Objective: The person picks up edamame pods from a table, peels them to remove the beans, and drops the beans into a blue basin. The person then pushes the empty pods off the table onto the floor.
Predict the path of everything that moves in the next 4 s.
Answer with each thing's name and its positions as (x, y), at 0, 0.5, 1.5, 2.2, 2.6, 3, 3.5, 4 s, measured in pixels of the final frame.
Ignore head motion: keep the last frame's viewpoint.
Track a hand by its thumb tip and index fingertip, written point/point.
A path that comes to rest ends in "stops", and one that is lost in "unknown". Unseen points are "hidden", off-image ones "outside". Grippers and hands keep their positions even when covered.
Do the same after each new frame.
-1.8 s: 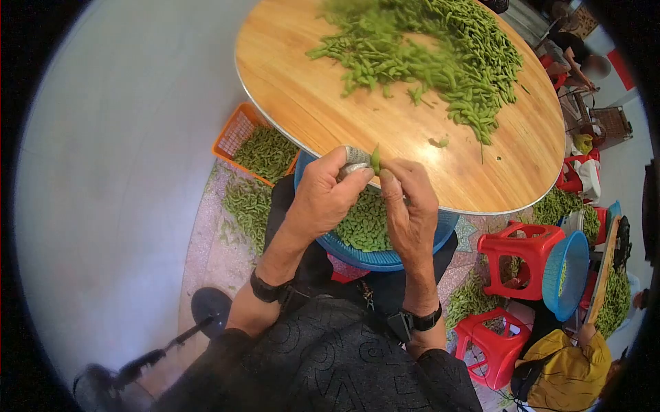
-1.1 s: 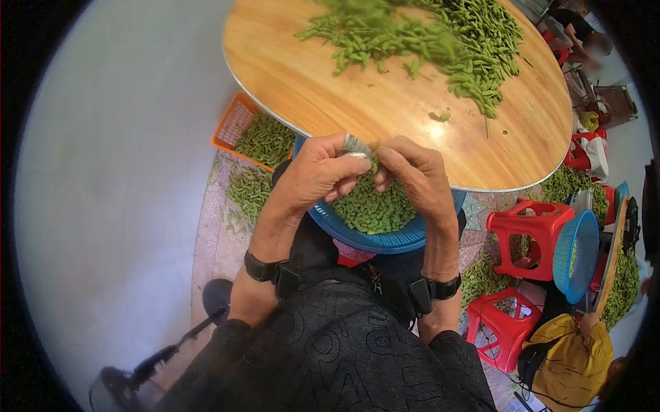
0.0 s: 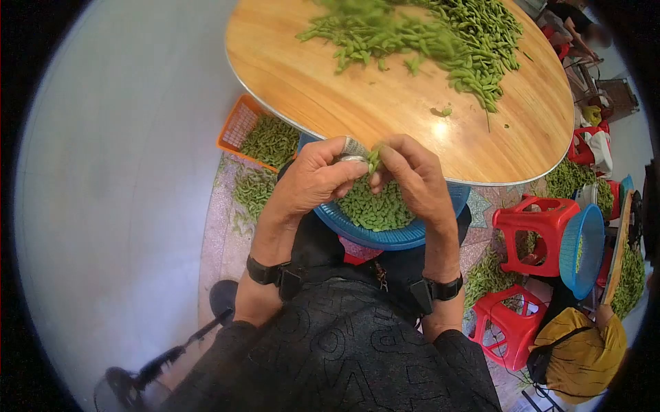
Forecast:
green edamame pod: (373, 160) (372, 149) (367, 151) (372, 149) (376, 162) (372, 168) (334, 155) hidden
left hand: (363, 165)/(361, 173) (365, 158)/(366, 162) (359, 164)/(352, 167) (360, 164)/(357, 166) (367, 173)/(370, 164) (365, 181)/(365, 180) (327, 164)/(331, 162) (232, 177)/(230, 185)
right hand: (387, 149)/(375, 150) (377, 161)/(371, 149) (375, 163)/(376, 150) (378, 165)/(370, 170) (379, 165)/(372, 170) (376, 177)/(368, 169) (381, 188)/(368, 176) (416, 159)/(410, 156)

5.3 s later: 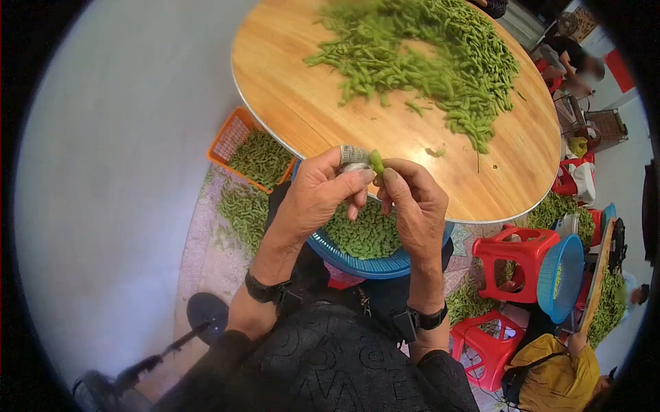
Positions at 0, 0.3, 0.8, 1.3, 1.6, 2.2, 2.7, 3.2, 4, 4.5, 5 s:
green edamame pod: (377, 163) (381, 171) (389, 189) (385, 187) (382, 191) (377, 198) (372, 204) (362, 208) hidden hidden hidden
green edamame pod: hidden hidden hidden hidden hidden hidden hidden hidden hidden (387, 98) (381, 132)
left hand: (366, 173)/(373, 168) (369, 180)/(377, 176) (376, 192)/(383, 191) (378, 195)/(378, 197) (374, 199)/(373, 200) (372, 209)/(367, 212) (367, 215)/(361, 217) (349, 211)/(354, 209) (228, 193)/(226, 200) (229, 187)/(232, 186) (352, 139)/(358, 139)
right hand: (389, 176)/(382, 164) (392, 185)/(387, 172) (406, 195)/(392, 184) (386, 206)/(387, 184) (394, 198)/(377, 187) (382, 203)/(373, 207) (379, 207)/(372, 207) (378, 214)/(361, 209) (414, 126)/(414, 126) (389, 86)/(395, 91) (389, 138)/(383, 143)

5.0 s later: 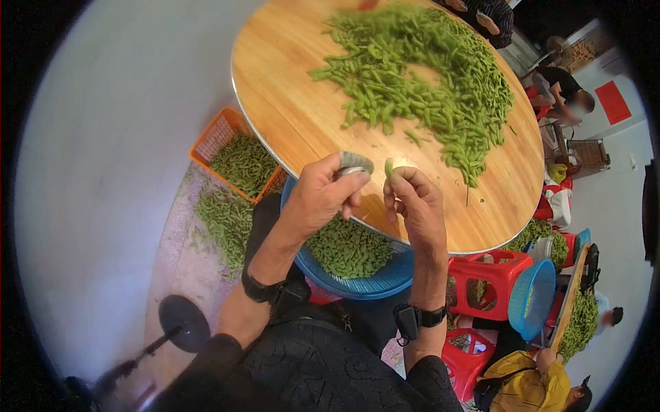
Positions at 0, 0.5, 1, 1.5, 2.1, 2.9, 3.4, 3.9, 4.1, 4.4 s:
green edamame pod: (389, 168) (391, 188) (395, 204) (389, 199) (386, 207) (378, 228) (370, 256) (347, 264) (336, 256) (331, 257)
left hand: (362, 174)/(366, 173) (382, 195)/(384, 195) (384, 204)/(390, 204) (383, 202)/(383, 207) (382, 214)/(380, 216) (372, 238)/(366, 239) (358, 264)/(358, 262) (336, 272)/(330, 268) (325, 263)/(320, 261) (323, 260)/(320, 256)
right hand: (397, 176)/(389, 179) (399, 198)/(391, 199) (405, 211)/(395, 212) (389, 214)/(392, 201) (394, 215)/(379, 211) (384, 236)/(387, 229) (371, 260)/(373, 262) (352, 262)/(349, 260) (341, 258)/(335, 255) (336, 258)/(327, 254)

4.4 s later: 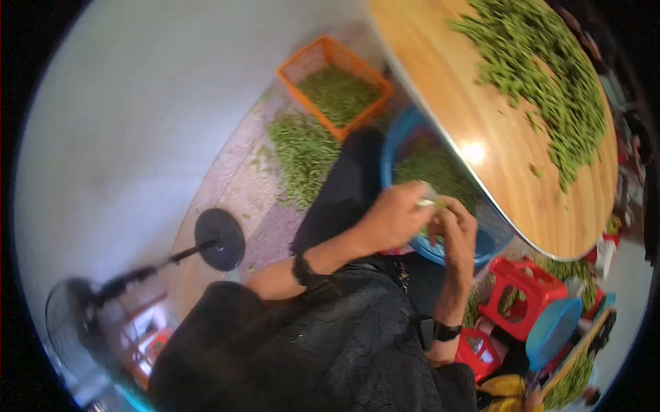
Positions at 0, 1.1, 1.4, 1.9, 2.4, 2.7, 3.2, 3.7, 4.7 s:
green edamame pod: hidden hidden hidden (526, 107) (524, 157) (524, 168) (521, 184) (521, 190) (505, 187)
left hand: (432, 206)/(428, 201) (287, 145)/(286, 147) (310, 140)/(309, 141) (408, 117)/(411, 112) (518, 159)/(514, 159) (520, 170)/(514, 171) (516, 186)/(513, 186) (516, 195)/(512, 194) (493, 194)/(490, 190)
right hand: (442, 208)/(432, 202) (485, 203)/(480, 202) (528, 89)/(525, 95) (528, 112)/(523, 124) (512, 168)/(513, 172) (513, 180)/(517, 187) (510, 198)/(519, 205) (515, 207)/(497, 214) (513, 192)/(497, 201)

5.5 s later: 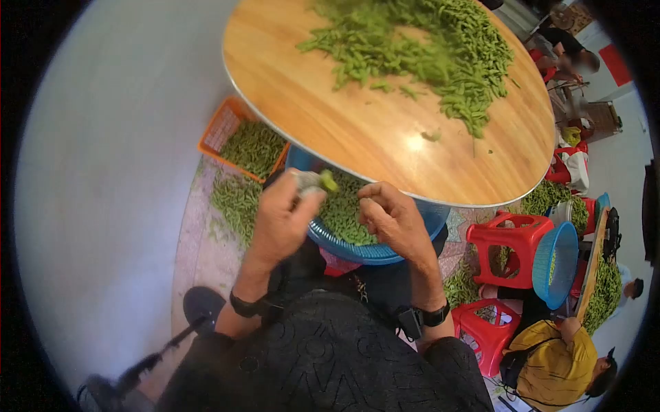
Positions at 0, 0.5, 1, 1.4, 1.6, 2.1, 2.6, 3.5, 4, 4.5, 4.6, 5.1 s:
green edamame pod: hidden hidden (375, 85) (378, 80) (380, 107) (379, 142) (385, 154) (382, 164) (384, 175) (383, 172) (384, 171) (388, 159)
left hand: (317, 194)/(318, 183) (223, 191)/(222, 195) (254, 157)/(255, 158) (288, 151)/(289, 150) (330, 140)/(335, 140) (370, 151)/(372, 152) (375, 159)/(380, 161) (375, 182)/(363, 179) (375, 185)/(369, 189) (375, 169)/(375, 177) (375, 166)/(374, 174) (383, 154)/(381, 161)
right hand: (364, 204)/(360, 203) (400, 113)/(402, 103) (384, 85)/(384, 78) (386, 83)/(384, 76) (386, 113)/(382, 107) (387, 153)/(383, 142) (394, 164)/(388, 154) (389, 172)/(380, 164) (392, 184)/(377, 173) (393, 172)/(379, 159) (394, 166)/(379, 155) (394, 155)/(386, 147)

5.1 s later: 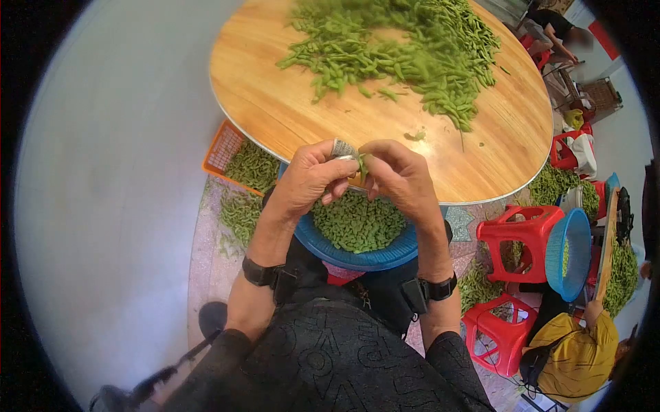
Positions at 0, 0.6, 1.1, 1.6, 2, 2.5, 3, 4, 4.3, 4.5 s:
green edamame pod: (362, 165) (246, 179) hidden hidden hidden hidden hidden hidden hidden hidden
green edamame pod: hidden hidden hidden hidden (351, 76) (340, 134) (350, 143) (358, 153) (356, 156) (360, 160)
left hand: (354, 161)/(354, 168) (238, 182)/(242, 182) (226, 210)/(225, 214) (224, 204)/(224, 210) (230, 177)/(234, 174) (319, 144)/(327, 143) (340, 151)/(344, 154) (347, 161)/(351, 163) (346, 162)/(349, 166) (349, 166)/(351, 169)
right hand: (367, 160)/(360, 153) (377, 224)/(377, 216) (347, 90)/(349, 91) (337, 75)/(342, 72) (349, 79)/(351, 83) (353, 148)/(346, 150) (355, 161)/(350, 157) (362, 176)/(363, 152) (358, 180)/(359, 154) (365, 178)/(355, 161)

